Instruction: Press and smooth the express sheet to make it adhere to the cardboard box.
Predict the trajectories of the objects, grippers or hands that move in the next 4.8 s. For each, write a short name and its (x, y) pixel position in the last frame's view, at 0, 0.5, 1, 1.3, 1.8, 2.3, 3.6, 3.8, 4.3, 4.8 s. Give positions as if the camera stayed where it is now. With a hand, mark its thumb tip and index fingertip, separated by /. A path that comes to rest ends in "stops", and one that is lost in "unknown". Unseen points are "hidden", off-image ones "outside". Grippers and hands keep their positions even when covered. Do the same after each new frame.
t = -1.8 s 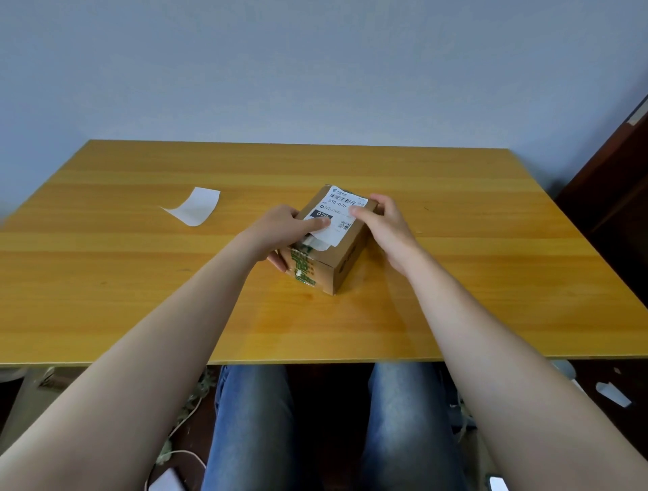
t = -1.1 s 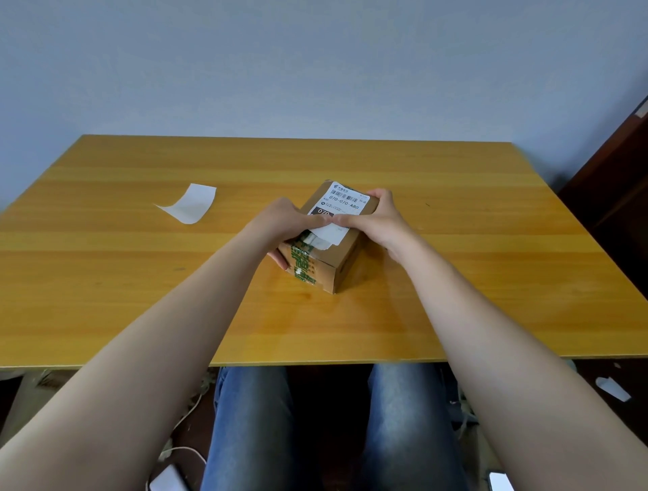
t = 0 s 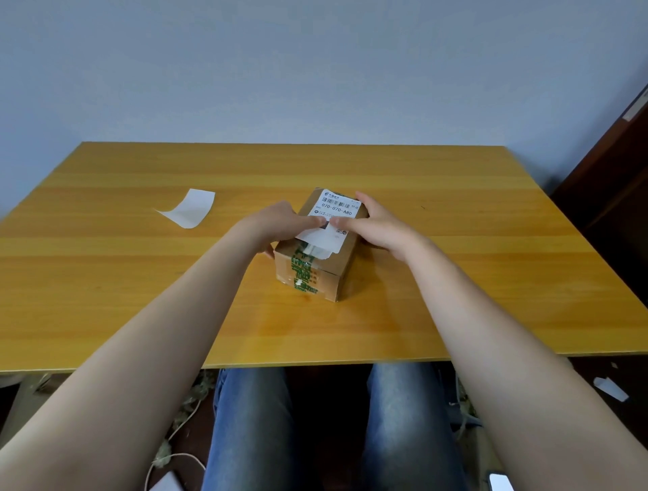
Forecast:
cardboard box with shipping label: (322, 243) (329, 244) (330, 245) (329, 245) (330, 249) (330, 251) (336, 252) (336, 255) (337, 258) (337, 252)
left hand: (326, 220)/(304, 231) (329, 215)/(307, 226) (330, 225)/(312, 227) (332, 228)/(318, 230) (334, 248)/(322, 236) (331, 259)/(328, 242) (327, 239)/(320, 241) (328, 250)/(321, 246) (326, 268)/(322, 255) (330, 256)/(331, 243)
right hand: (331, 221)/(355, 192) (330, 213)/(353, 188) (328, 228)/(365, 190) (333, 226)/(361, 195) (333, 245)/(366, 196) (335, 264)/(366, 201) (328, 237)/(354, 193) (328, 249)/(355, 195) (331, 267)/(357, 200) (335, 255)/(348, 221)

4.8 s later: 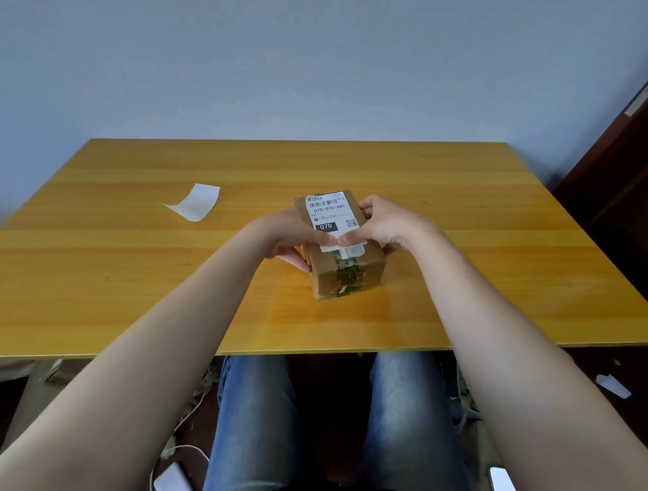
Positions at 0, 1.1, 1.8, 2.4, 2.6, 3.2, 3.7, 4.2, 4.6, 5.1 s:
left hand: (333, 247)/(334, 235) (328, 217)/(315, 228) (329, 244)/(326, 239) (329, 209)/(302, 195) (328, 213)/(302, 197) (326, 220)/(309, 194) (327, 237)/(310, 194) (329, 228)/(294, 209) (319, 224)/(277, 223) (323, 214)/(289, 217)
right hand: (338, 247)/(351, 214) (324, 220)/(328, 211) (321, 252)/(340, 214) (328, 207)/(333, 207) (328, 211)/(334, 205) (320, 229)/(334, 190) (320, 249)/(344, 190) (321, 246)/(325, 194) (332, 221)/(336, 197) (322, 214)/(332, 216)

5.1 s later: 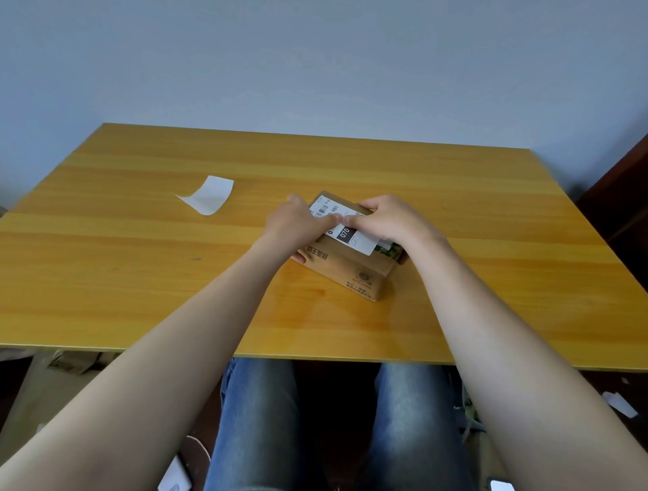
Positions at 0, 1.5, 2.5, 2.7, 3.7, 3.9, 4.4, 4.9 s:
left hand: (341, 217)/(305, 217) (341, 230)/(305, 200) (341, 246)/(318, 211) (341, 244)/(318, 207) (331, 243)/(317, 212) (334, 234)/(307, 211) (343, 220)/(302, 216) (341, 236)/(309, 217)
right hand: (339, 216)/(349, 218) (348, 219)/(358, 195) (340, 243)/(354, 196) (340, 229)/(355, 196) (337, 227)/(363, 194) (347, 218)/(374, 192) (343, 214)/(370, 188) (339, 232)/(369, 193)

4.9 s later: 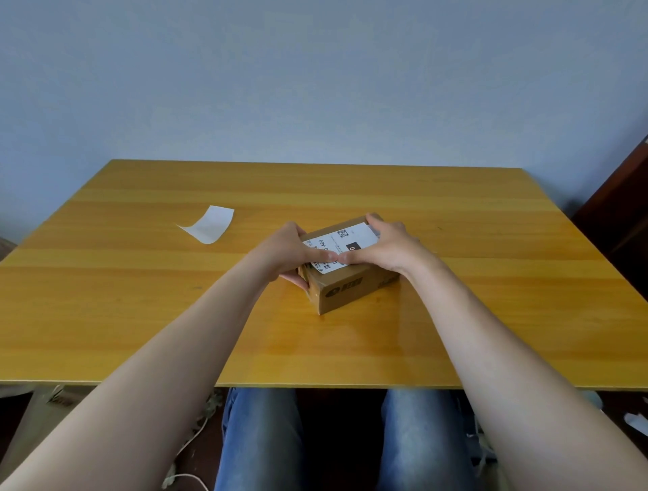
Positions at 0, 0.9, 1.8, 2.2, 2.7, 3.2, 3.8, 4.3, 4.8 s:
left hand: (338, 260)/(307, 243) (344, 241)/(319, 241) (354, 265)/(327, 247) (346, 277)/(335, 245) (345, 239)/(326, 240) (343, 249)/(324, 249) (344, 266)/(330, 246) (343, 240)/(325, 245) (346, 259)/(323, 255)
right hand: (336, 256)/(365, 217) (347, 235)/(364, 212) (348, 252)/(363, 209) (345, 263)/(363, 211) (350, 231)/(381, 206) (336, 252)/(380, 209) (335, 276)/(373, 207) (328, 245)/(364, 210) (331, 266)/(369, 210)

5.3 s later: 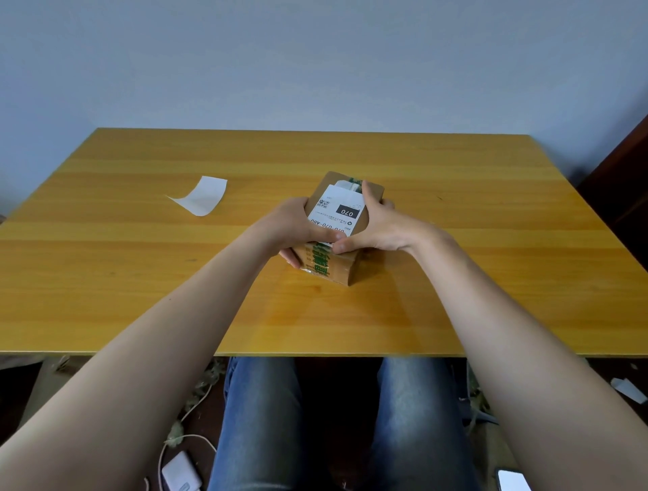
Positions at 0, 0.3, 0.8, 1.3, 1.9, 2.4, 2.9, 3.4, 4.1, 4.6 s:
cardboard box with shipping label: (337, 228) (333, 225) (343, 230) (344, 232) (345, 235) (344, 237) (341, 233) (330, 231) (325, 231) (323, 232)
left hand: (345, 241)/(326, 223) (333, 210)/(317, 225) (344, 221)/(333, 229) (350, 244)/(342, 234) (341, 223)/(333, 231) (337, 244)/(337, 238) (339, 230)/(311, 225) (332, 212)/(285, 189) (337, 231)/(283, 179) (337, 242)/(287, 181)
right hand: (330, 248)/(368, 180) (339, 215)/(369, 181) (335, 227)/(365, 182) (335, 245)/(367, 187) (332, 230)/(367, 184) (319, 258)/(362, 186) (343, 215)/(362, 206) (327, 212)/(345, 209) (321, 239)/(334, 199) (316, 254)/(340, 191)

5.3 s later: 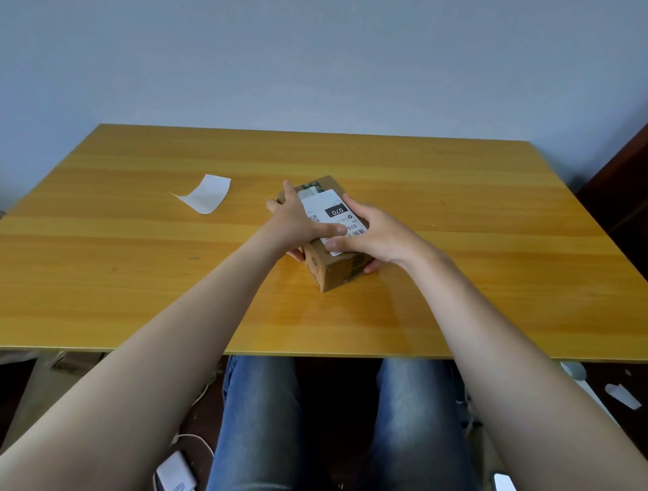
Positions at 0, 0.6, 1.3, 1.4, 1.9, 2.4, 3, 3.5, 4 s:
cardboard box with shipping label: (328, 232) (325, 230) (330, 236) (330, 236) (332, 242) (332, 243) (333, 243) (339, 235) (346, 226)
left hand: (345, 235)/(285, 182) (323, 217)/(274, 202) (334, 214)/(277, 208) (336, 216)/(278, 208) (340, 245)/(298, 217) (338, 218)/(289, 212) (308, 206)/(301, 208) (298, 212)/(287, 219) (318, 223)/(310, 204)
right hand: (323, 245)/(344, 194) (337, 248)/(351, 191) (333, 216)/(360, 199) (331, 217)/(360, 199) (334, 251)/(356, 208) (337, 236)/(355, 211) (361, 265)/(356, 213) (387, 196)/(407, 187) (378, 198)/(379, 188)

